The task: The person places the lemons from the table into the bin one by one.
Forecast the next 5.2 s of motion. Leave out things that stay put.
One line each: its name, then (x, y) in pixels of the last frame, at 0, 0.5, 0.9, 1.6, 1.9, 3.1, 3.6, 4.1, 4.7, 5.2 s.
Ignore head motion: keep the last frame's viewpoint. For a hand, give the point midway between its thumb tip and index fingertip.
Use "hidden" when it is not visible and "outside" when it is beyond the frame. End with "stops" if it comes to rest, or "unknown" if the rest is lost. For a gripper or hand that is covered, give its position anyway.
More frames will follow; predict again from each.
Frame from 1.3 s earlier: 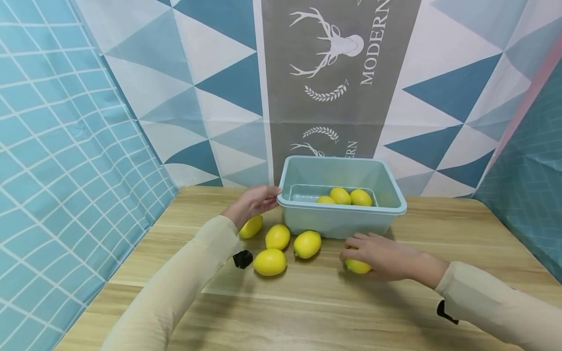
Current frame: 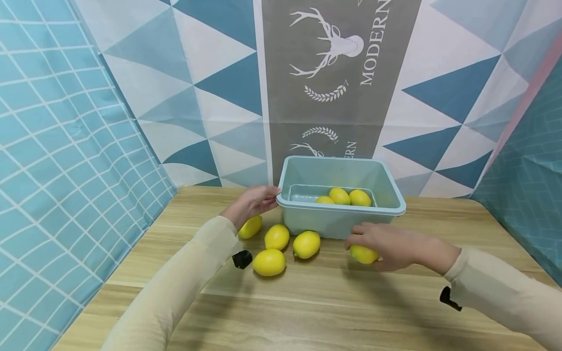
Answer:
yellow lemon: (364, 253) (363, 244) (360, 233) (365, 204) (365, 196) (347, 164) (341, 169) (339, 176) (337, 173) (319, 195)
right hand: (355, 262) (355, 253) (353, 241) (357, 213) (358, 204) (343, 172) (336, 176) (336, 184) (331, 177) (332, 175)

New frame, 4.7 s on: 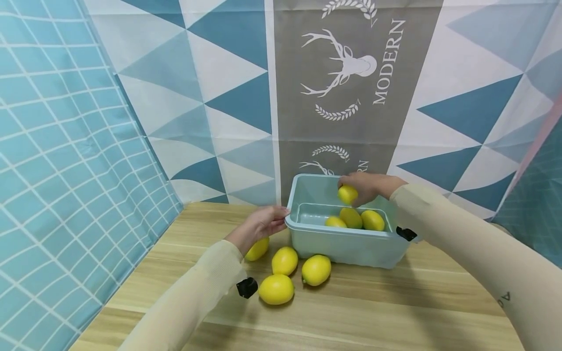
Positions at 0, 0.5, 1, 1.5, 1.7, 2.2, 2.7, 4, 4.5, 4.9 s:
yellow lemon: (349, 194) (330, 217) stops
left hand: (285, 212) (285, 213) (286, 213) (285, 213) (284, 213) (284, 211) (282, 207) (285, 295) stops
right hand: (342, 198) (343, 196) (367, 193) (390, 202) (397, 209) (407, 217) (411, 222) stops

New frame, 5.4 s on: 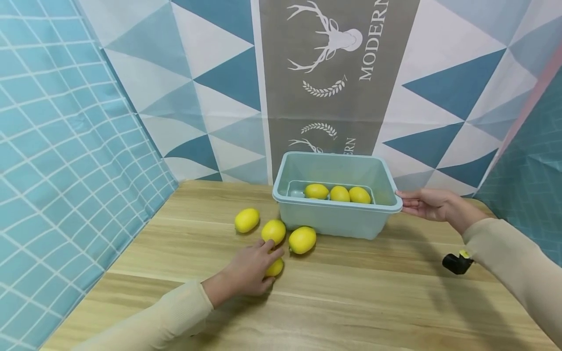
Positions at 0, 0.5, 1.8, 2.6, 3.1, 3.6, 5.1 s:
yellow lemon: (269, 265) (269, 268) (271, 264) (279, 246) (285, 241) (297, 217) (325, 167)
left hand: (274, 268) (273, 270) (275, 266) (281, 250) (286, 243) (296, 222) (326, 174)

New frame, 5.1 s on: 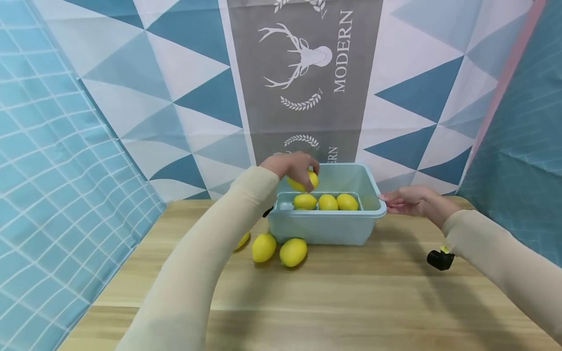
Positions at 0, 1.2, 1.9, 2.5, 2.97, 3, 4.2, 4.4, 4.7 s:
yellow lemon: (303, 180) (287, 204) stops
yellow lemon: (293, 253) (293, 253) (293, 253) (293, 253) (293, 253) (293, 253) (300, 264) (300, 273) (296, 275)
left hand: (310, 185) (307, 190) (319, 198) (314, 219) (305, 245) (303, 246) (303, 269) (302, 279) (297, 280)

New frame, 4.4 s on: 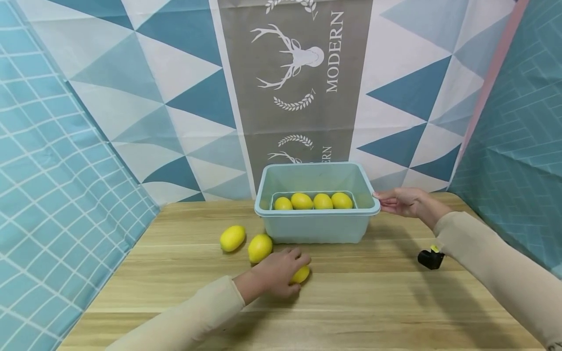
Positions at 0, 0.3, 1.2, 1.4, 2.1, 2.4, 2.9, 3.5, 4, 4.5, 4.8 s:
yellow lemon: (297, 272) (293, 274) (290, 281) (289, 281) (293, 266) (295, 258) (299, 235) (306, 220) (308, 201) (314, 179) (313, 174)
left hand: (299, 277) (294, 279) (292, 286) (291, 287) (293, 272) (294, 266) (296, 242) (304, 224) (308, 205) (314, 181) (314, 176)

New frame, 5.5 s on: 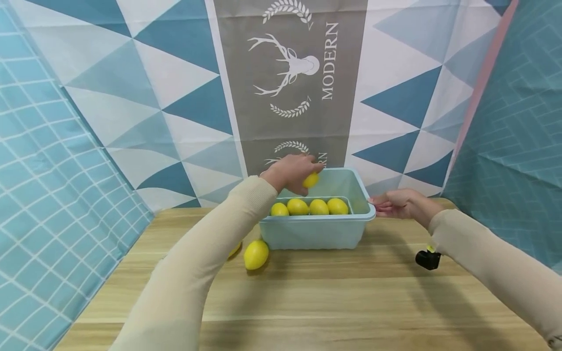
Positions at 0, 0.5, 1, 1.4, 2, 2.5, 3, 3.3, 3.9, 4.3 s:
yellow lemon: (309, 179) (307, 189) (308, 209) hidden hidden hidden hidden hidden hidden hidden
left hand: (311, 182) (310, 191) (308, 195) (318, 197) (293, 228) (267, 259) (253, 258) (255, 255) (257, 248) (256, 249)

